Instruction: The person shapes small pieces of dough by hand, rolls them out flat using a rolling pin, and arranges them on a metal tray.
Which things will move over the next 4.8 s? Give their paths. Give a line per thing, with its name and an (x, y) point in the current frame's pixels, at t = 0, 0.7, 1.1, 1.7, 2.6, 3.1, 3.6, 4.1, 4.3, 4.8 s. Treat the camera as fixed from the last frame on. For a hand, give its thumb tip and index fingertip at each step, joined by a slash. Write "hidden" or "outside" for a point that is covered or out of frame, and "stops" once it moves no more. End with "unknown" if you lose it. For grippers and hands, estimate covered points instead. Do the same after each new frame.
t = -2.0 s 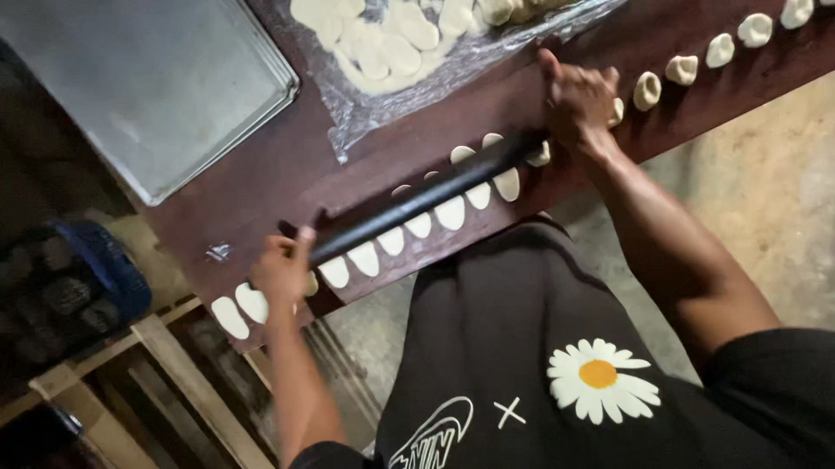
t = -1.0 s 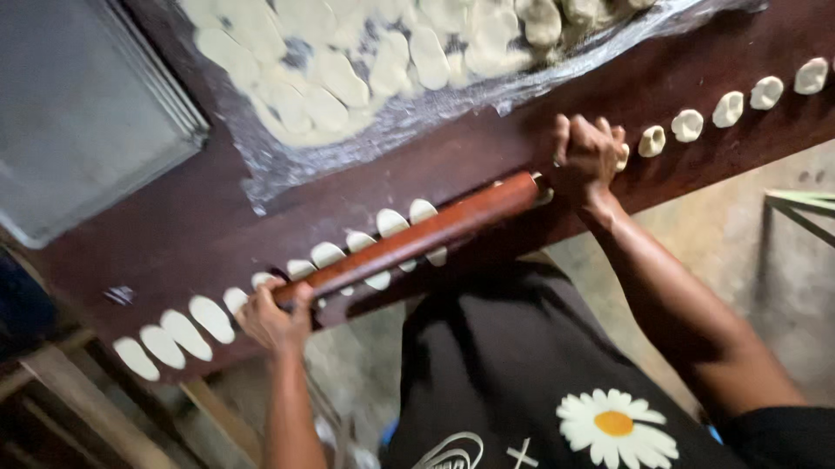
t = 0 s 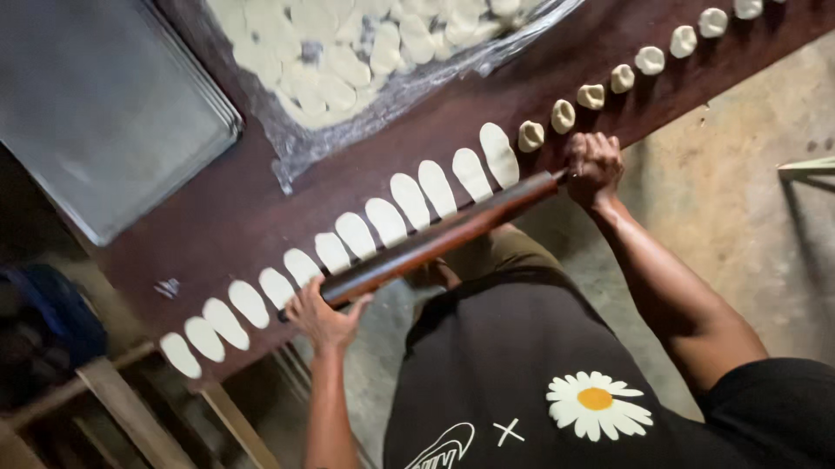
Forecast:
red and black rolling pin: (441, 238) (487, 162) (473, 130) (488, 204) (563, 103) (568, 130) (570, 164) (620, 79) (626, 73) (614, 76)
left hand: (374, 297)/(321, 275) (419, 228)/(367, 213) (365, 174)/(351, 203) (421, 265)/(376, 241) (463, 163)/(431, 172) (461, 176)/(438, 193) (492, 223)/(449, 201) (546, 148)/(496, 137) (540, 135)/(492, 137) (497, 127)/(477, 157)
right hand: (576, 133)/(579, 156) (604, 41)/(618, 61) outside/(587, 43) (628, 106)/(628, 127) outside (680, 27)/(685, 22) (707, 58)/(714, 74) outside outside outside

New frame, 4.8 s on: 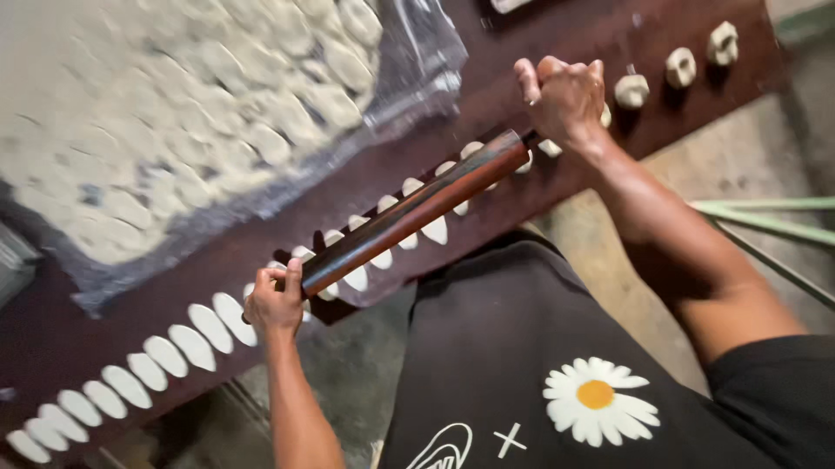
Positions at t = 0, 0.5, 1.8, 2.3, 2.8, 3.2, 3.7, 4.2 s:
red and black rolling pin: (411, 215) (429, 267) (472, 189) (482, 237) (544, 148) (528, 128) (544, 182) (578, 163)
left hand: (295, 262)/(287, 282) (357, 317)/(308, 302) (350, 233)/(341, 243) (400, 285)/(355, 271) (460, 231)/(408, 219) (417, 190)/(389, 209) (460, 248)/(411, 231) (487, 229)/(432, 214)
right hand: (518, 62)/(544, 89) (575, 156)/(578, 175) (599, 91)/(610, 75) (634, 135)/(638, 156) outside/(690, 19) outside/(656, 13) (716, 45)/(704, 68) (744, 22)/(738, 48)

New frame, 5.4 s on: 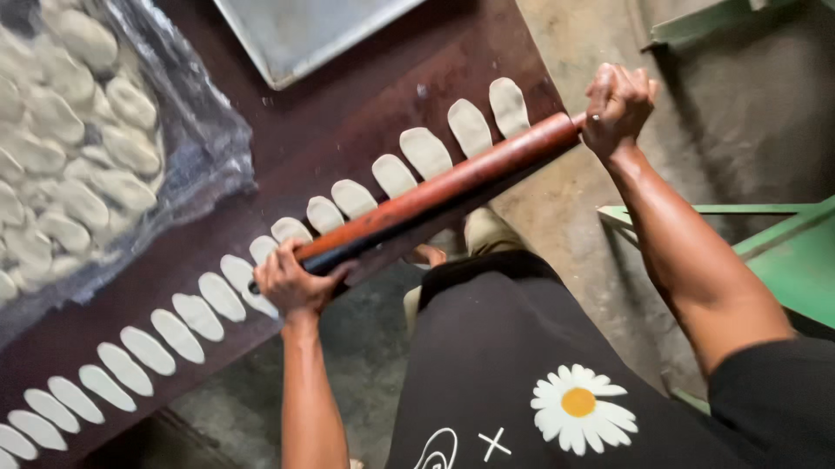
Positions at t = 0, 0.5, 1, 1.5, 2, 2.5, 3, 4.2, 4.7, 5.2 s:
red and black rolling pin: (433, 198) (443, 210) (338, 192) (264, 208) (240, 185) stops
small dough piece: (509, 108) (509, 108) (509, 108) (509, 108) (509, 108) (514, 117) (536, 121) outside hidden hidden
small dough piece: (470, 128) (470, 128) (470, 128) (470, 128) (470, 128) (470, 128) (501, 135) outside outside hidden
left hand: (354, 262)/(298, 245) (364, 276)/(312, 263) (277, 286)/(220, 279) (216, 285)/(159, 273) (273, 232)/(228, 217) (451, 144)/(437, 123) (485, 100)/(476, 89) (30, 189)/(39, 186) outside (258, 167)/(254, 160)
right hand: (607, 77)/(594, 96) (594, 64)/(596, 85) (459, 21)/(459, 23) (410, 60)/(420, 46) (536, 58)/(532, 49) (500, 105)/(493, 85) (529, 92)/(527, 86) (141, 3)/outside (290, 136)/(285, 126) (446, 131)/(434, 113)

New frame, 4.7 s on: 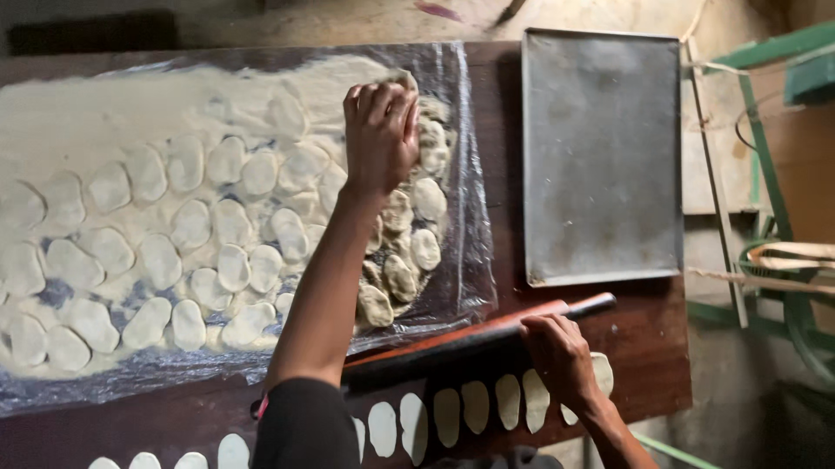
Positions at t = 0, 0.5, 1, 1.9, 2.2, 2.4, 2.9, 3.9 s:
small dough piece: (600, 375) (590, 368) (581, 366) (602, 402) (515, 243) (438, 155) hidden hidden
small dough piece: (569, 409) (569, 409) (559, 381) (531, 417) (400, 381) (331, 368) (289, 153) hidden
left hand: (416, 110)/(413, 104) (490, 347)/(492, 341) (545, 357)/(551, 344) (535, 423)/(531, 421) (407, 396)/(404, 392) (339, 387)/(335, 381) (298, 168)/(291, 170) (495, 387)/(497, 369)
right hand: (520, 331)/(520, 322) (600, 357)/(599, 342) (574, 349)/(577, 334) (616, 386)/(604, 377) (546, 242)/(544, 250) (460, 174)/(440, 160) (423, 324)/(423, 311) (527, 381)/(528, 363)

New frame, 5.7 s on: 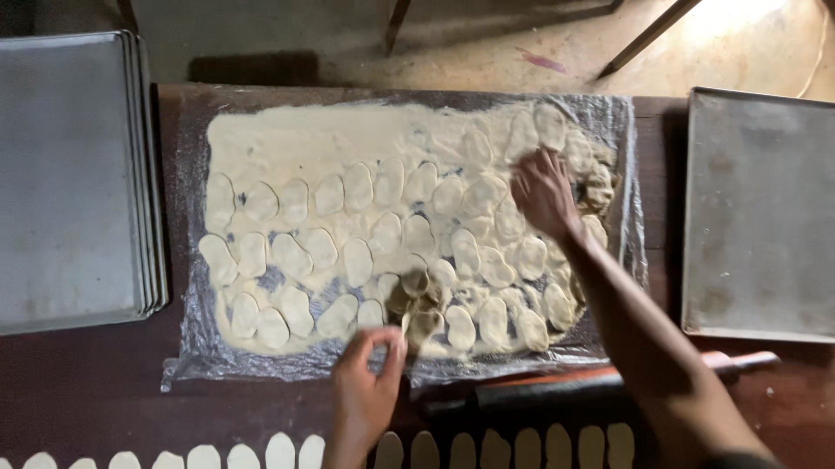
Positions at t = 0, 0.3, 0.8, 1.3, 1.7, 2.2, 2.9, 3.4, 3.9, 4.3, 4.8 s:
small dough piece: (406, 326) (408, 154) hidden hidden hidden hidden hidden hidden hidden hidden hidden
small dough piece: (620, 446) (620, 446) (620, 446) (607, 443) (599, 436) outside (470, 148) hidden hidden hidden hidden
small dough piece: (591, 448) (591, 448) (591, 448) (591, 448) (577, 449) outside (296, 401) (300, 183) (387, 170) hidden hidden
small dough piece: (527, 449) (527, 449) (527, 449) (527, 449) (527, 449) (527, 449) (527, 449) (527, 449) (527, 449) (527, 449) (515, 424)
left hand: (398, 341)/(398, 339) (409, 169)/(407, 165) (487, 281)/(483, 282) (573, 437)/(580, 423) (569, 410)/(567, 393) (606, 452)/(609, 447) (330, 401)/(332, 399) (323, 187)/(321, 182) (411, 191)/(407, 186) (488, 452)/(485, 445) (503, 404)/(501, 392)
right hand: (518, 174)/(514, 166) (576, 291)/(573, 286) (612, 401)/(608, 399) (603, 433)/(607, 416) (594, 421)/(601, 416) outside/(635, 461) (463, 135)/(457, 133) (469, 275)/(467, 270) (498, 409)/(495, 405) (571, 430)/(573, 418) (539, 410)/(542, 398)

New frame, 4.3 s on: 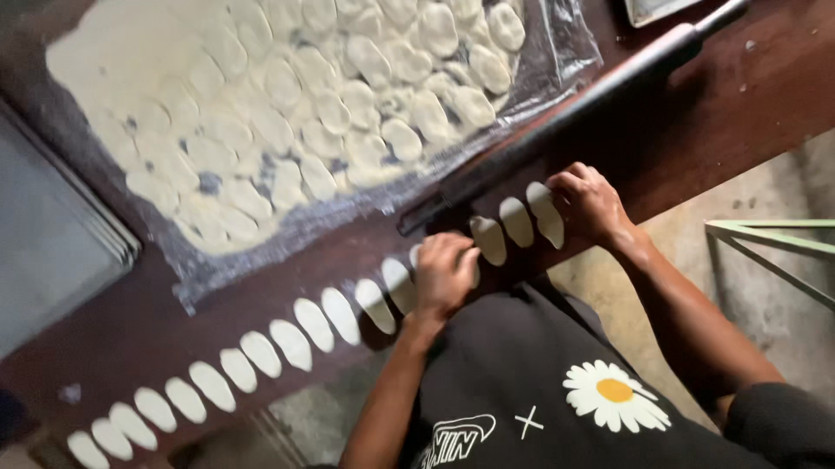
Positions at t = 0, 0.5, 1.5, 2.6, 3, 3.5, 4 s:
small dough piece: (545, 214) (542, 227) (349, 116) hidden hidden hidden hidden
small dough piece: (517, 221) (501, 218) (359, 279) (116, 18) hidden hidden hidden
small dough piece: (488, 240) (488, 240) (488, 240) (488, 240) (488, 240) (486, 239) (487, 216)
small dough piece: (467, 267) (467, 267) (467, 267) (467, 267) (467, 267) (467, 267) (467, 240)
left hand: (473, 247)/(468, 242) (489, 210)/(483, 200) (355, 282)/(362, 277) (161, 20)/(146, 2) (297, 223)/(288, 217) (453, 244)/(448, 228) (455, 217)/(448, 203)
right hand: (552, 196)/(549, 184) (523, 199)/(521, 187) (371, 98)/(370, 102) (392, 188)/(384, 182) (439, 217)/(438, 210) (483, 227)/(475, 211) (483, 202)/(480, 186)

